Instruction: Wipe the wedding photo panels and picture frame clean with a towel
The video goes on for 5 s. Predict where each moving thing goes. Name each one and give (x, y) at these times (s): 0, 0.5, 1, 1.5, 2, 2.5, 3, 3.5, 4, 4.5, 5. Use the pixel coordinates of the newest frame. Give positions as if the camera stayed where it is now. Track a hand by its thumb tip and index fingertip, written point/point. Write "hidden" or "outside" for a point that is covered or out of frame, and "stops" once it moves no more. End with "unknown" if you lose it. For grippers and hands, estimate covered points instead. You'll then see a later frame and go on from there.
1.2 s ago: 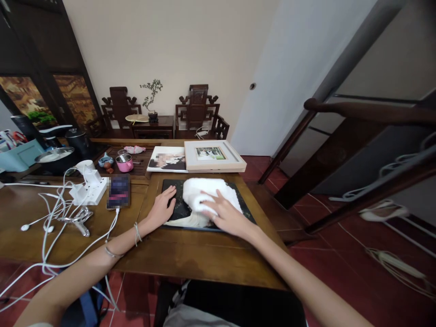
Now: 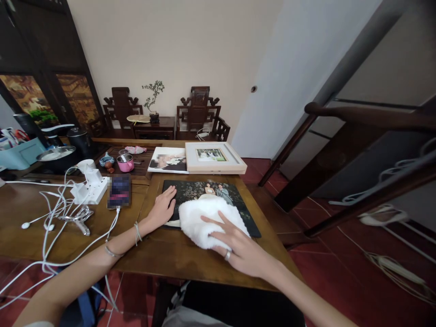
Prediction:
white towel: (210, 220) (192, 203) (210, 191) (206, 185) (228, 226) (222, 181) (229, 217) (219, 208) (208, 183) (212, 229) (201, 186)
left hand: (175, 200)/(179, 191) (171, 190)/(175, 181) (178, 201)/(181, 192) stops
right hand: (212, 245)/(205, 244) (182, 221)/(176, 218) (205, 192)/(200, 188) (203, 186)/(199, 180) (234, 249)/(228, 248) (222, 187)/(217, 183) (239, 239)/(231, 233) (219, 228)/(212, 227) (198, 195)/(194, 190) (212, 257)/(204, 255) (192, 199)/(188, 194)

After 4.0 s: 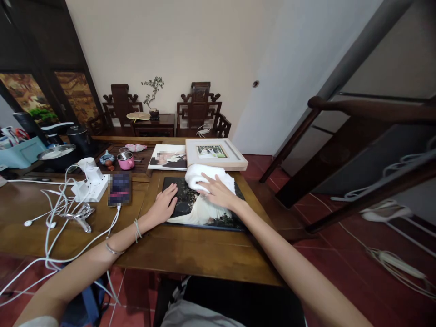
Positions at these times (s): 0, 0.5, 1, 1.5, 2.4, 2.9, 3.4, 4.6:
white towel: (208, 180) (212, 226) (202, 183) (218, 198) (201, 182) (217, 180) (230, 212) (230, 212)
right hand: (199, 192)/(194, 187) (213, 253)/(204, 251) (192, 196)/(188, 191) (213, 211)/(207, 208) (194, 180)/(190, 181) (215, 180)/(210, 178) (237, 232)/(230, 226) (237, 232)/(229, 226)

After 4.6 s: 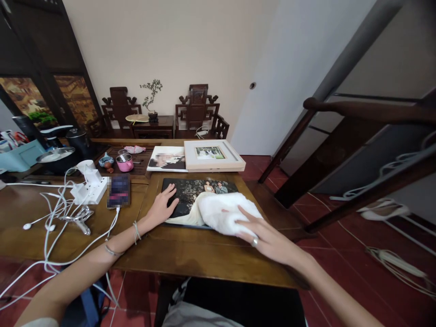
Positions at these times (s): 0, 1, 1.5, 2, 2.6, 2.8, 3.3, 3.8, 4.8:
white towel: (228, 213) (211, 187) (215, 222) (201, 179) (198, 197) (195, 180) (208, 219) (193, 200) (196, 181)
right hand: (235, 232)/(227, 227) (205, 201)/(200, 198) (211, 248)/(205, 246) (192, 186)/(188, 183) (191, 208)/(185, 205) (184, 187)/(181, 184) (208, 241)/(202, 239) (184, 219)/(180, 217) (191, 181)/(188, 179)

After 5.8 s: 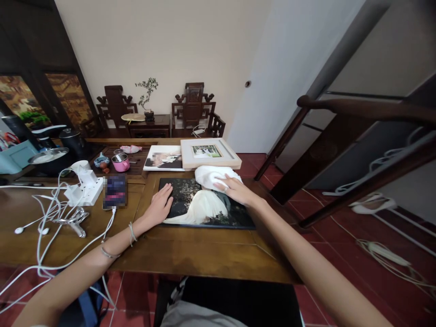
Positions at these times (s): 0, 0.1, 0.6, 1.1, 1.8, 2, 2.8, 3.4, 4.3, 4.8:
white towel: (217, 179) (217, 179) (225, 215) (218, 182) (217, 180) (220, 185) (208, 182) (198, 183) (195, 186) (205, 198)
left hand: (172, 198)/(174, 188) (172, 198)/(174, 188) (172, 198)/(175, 189) (172, 198)/(175, 188) (172, 198)/(175, 188) (171, 198)/(175, 188) (170, 197)/(173, 188) (170, 198)/(172, 188) (167, 191)/(169, 181) (174, 198)/(173, 189)
right hand: (214, 185)/(210, 182) (214, 184)/(210, 182) (232, 237)/(223, 232) (217, 190)/(214, 185) (216, 189)/(212, 184) (215, 197)/(209, 193) (199, 194)/(195, 190) (189, 194)/(185, 190) (182, 199)/(179, 195) (204, 209)/(199, 205)

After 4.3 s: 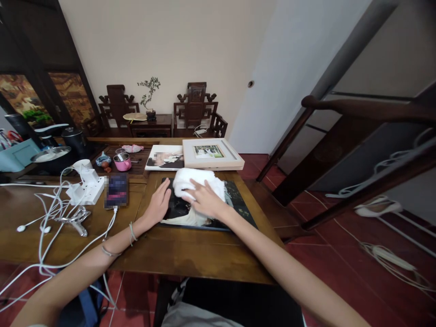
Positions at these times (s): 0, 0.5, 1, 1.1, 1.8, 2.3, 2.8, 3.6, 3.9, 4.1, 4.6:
white towel: (197, 186) (207, 198) (182, 180) (202, 182) (223, 203) (226, 193) (223, 192) (221, 196) (219, 185) (223, 221) (211, 180)
left hand: (169, 190)/(171, 181) (176, 198)/(175, 188) stops
right hand: (184, 199)/(181, 195) (206, 209)/(201, 205) (177, 177)/(175, 180) (198, 181)/(194, 181) (228, 220)/(220, 214) (225, 206)/(221, 201) (224, 203)/(218, 197) (221, 213)/(216, 211) (209, 198)/(205, 194) (218, 242)/(212, 241) (201, 189)/(198, 185)

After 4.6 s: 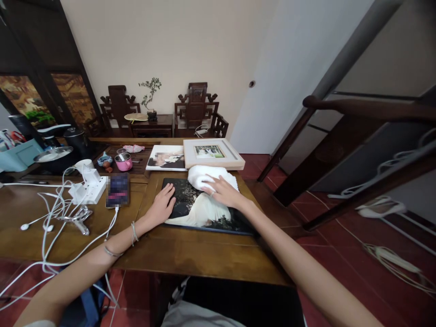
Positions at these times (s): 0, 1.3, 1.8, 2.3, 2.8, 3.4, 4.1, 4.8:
white towel: (211, 180) (206, 222) (193, 196) (214, 191) (192, 181) (232, 222) (228, 196) (224, 183)
left hand: (174, 198)/(177, 189) (175, 198)/(176, 189) (170, 188)/(172, 178) (176, 199)/(178, 189) stops
right hand: (202, 189)/(199, 185) (203, 249)/(197, 245) (180, 215)/(175, 211) (209, 194)/(207, 191) (186, 179)/(184, 179) (238, 245)/(230, 242) (223, 202)/(218, 197) (212, 193)/(208, 189)

